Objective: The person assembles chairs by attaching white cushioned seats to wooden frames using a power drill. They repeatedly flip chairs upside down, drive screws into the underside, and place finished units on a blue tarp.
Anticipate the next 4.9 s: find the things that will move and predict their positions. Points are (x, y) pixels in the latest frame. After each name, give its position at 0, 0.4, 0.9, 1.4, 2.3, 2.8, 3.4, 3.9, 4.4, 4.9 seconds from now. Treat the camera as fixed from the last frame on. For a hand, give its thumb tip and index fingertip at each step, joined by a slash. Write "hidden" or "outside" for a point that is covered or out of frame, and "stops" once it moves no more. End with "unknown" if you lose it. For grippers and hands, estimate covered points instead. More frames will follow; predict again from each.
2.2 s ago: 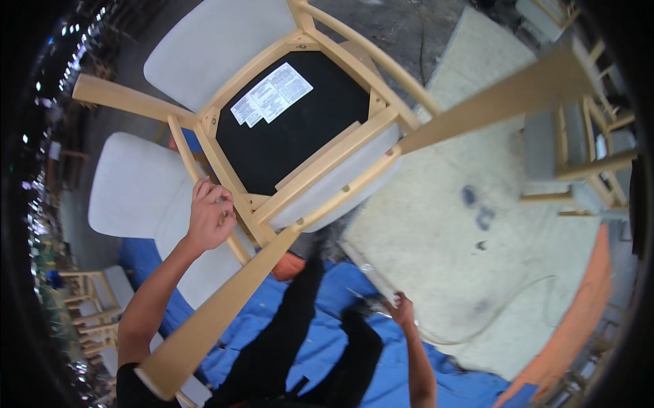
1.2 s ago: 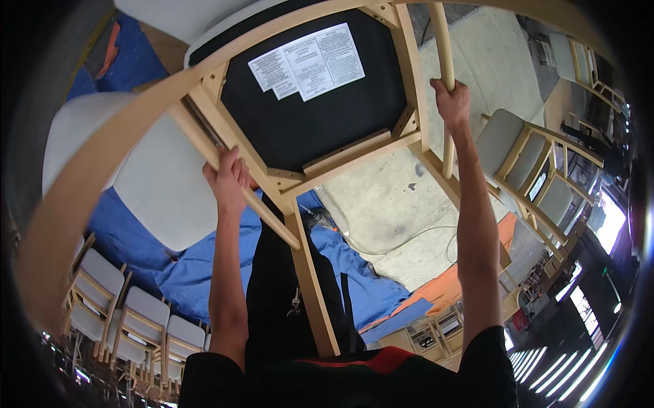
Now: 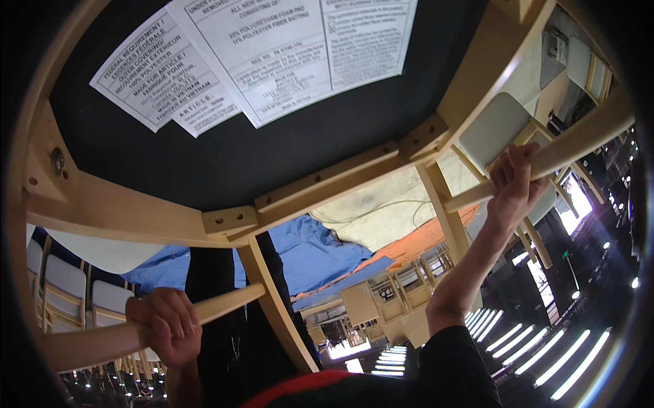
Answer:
wooden chair with white cushioned seat: (255, 112) (228, 146) (240, 153) (304, 139) (388, 304) (375, 206) (494, 348) (547, 388) (349, 94) (371, 199)
left hand: (158, 323)/(158, 322) (162, 328)/(163, 326) (163, 320)/(163, 323) (141, 212)/(144, 237) unknown
right hand: (513, 146)/(515, 156) (522, 148)/(526, 147) (518, 145)/(515, 139) (514, 128)/(519, 115) unknown

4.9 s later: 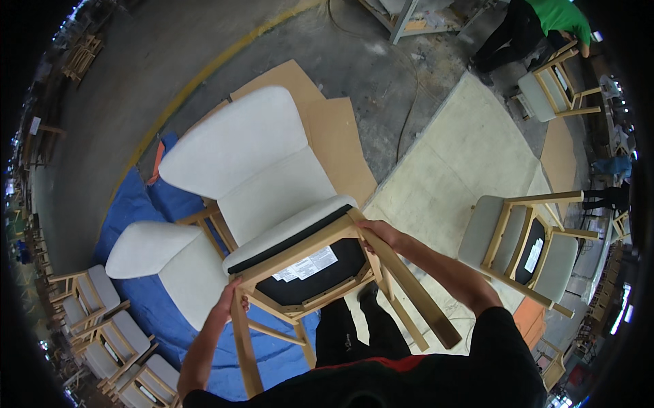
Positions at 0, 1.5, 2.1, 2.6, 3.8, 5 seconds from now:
wooden chair with white cushioned seat: (305, 267) (486, 354) (461, 307) (493, 234) (490, 164) (496, 162)
left hand: (239, 276)/(247, 290) (374, 401)/(371, 386) (392, 269)/(378, 260) (449, 185)/(430, 180) (480, 136)/(466, 126) (327, 251)/(320, 247)
right hand: (357, 221)/(359, 234) (504, 365)/(483, 363) (513, 301)/(495, 292) (525, 258)/(506, 254) (488, 219)/(495, 227) (441, 264)/(440, 267)

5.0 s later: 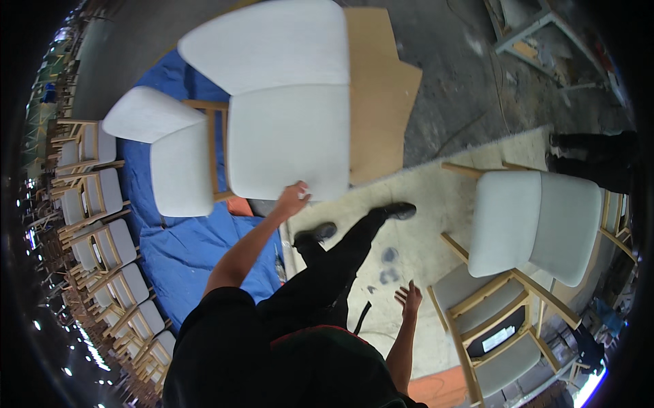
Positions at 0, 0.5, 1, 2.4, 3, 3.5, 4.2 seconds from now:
wooden chair with white cushioned seat: (286, 107) (286, 107) (279, 135) (296, 236) (291, 238) (286, 260) (187, 204)
left hand: (310, 196)/(305, 188) (223, 42)/outside (226, 87)/(220, 53) (229, 227)/(221, 219) (233, 209)/(232, 212) (172, 244)/(178, 238) (98, 272)/(102, 267)
right hand: (412, 281)/(410, 283) (335, 291)/(338, 290) (313, 308)/(326, 306) (337, 274)/(353, 273) (327, 216)/(330, 221) (339, 311)/(346, 306) (163, 348)/(169, 343)

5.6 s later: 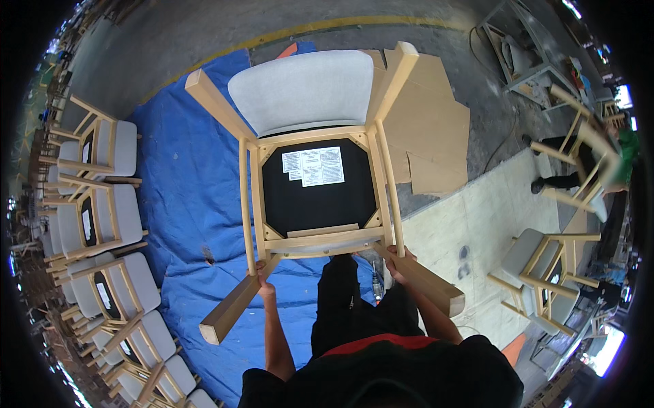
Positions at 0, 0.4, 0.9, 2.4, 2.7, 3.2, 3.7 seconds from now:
wooden chair with white cushioned seat: (317, 189) (308, 181) (289, 173) (317, 183) stops
power drill: (377, 286) (377, 286) (377, 286) (374, 285) (377, 314) (395, 358) (337, 378)
left hand: (256, 270)/(257, 266) (266, 271)/(265, 267) (197, 308)/(187, 299) (200, 311)/(195, 307) (193, 293)/(181, 284) (384, 330)/(383, 324) (283, 399)/(282, 381)
right hand: (388, 260)/(389, 248) (390, 252)/(392, 240) (381, 271)/(392, 261) (371, 292)/(380, 286) (374, 324)/(378, 317) (390, 374)/(400, 359) (357, 393)/(322, 352)

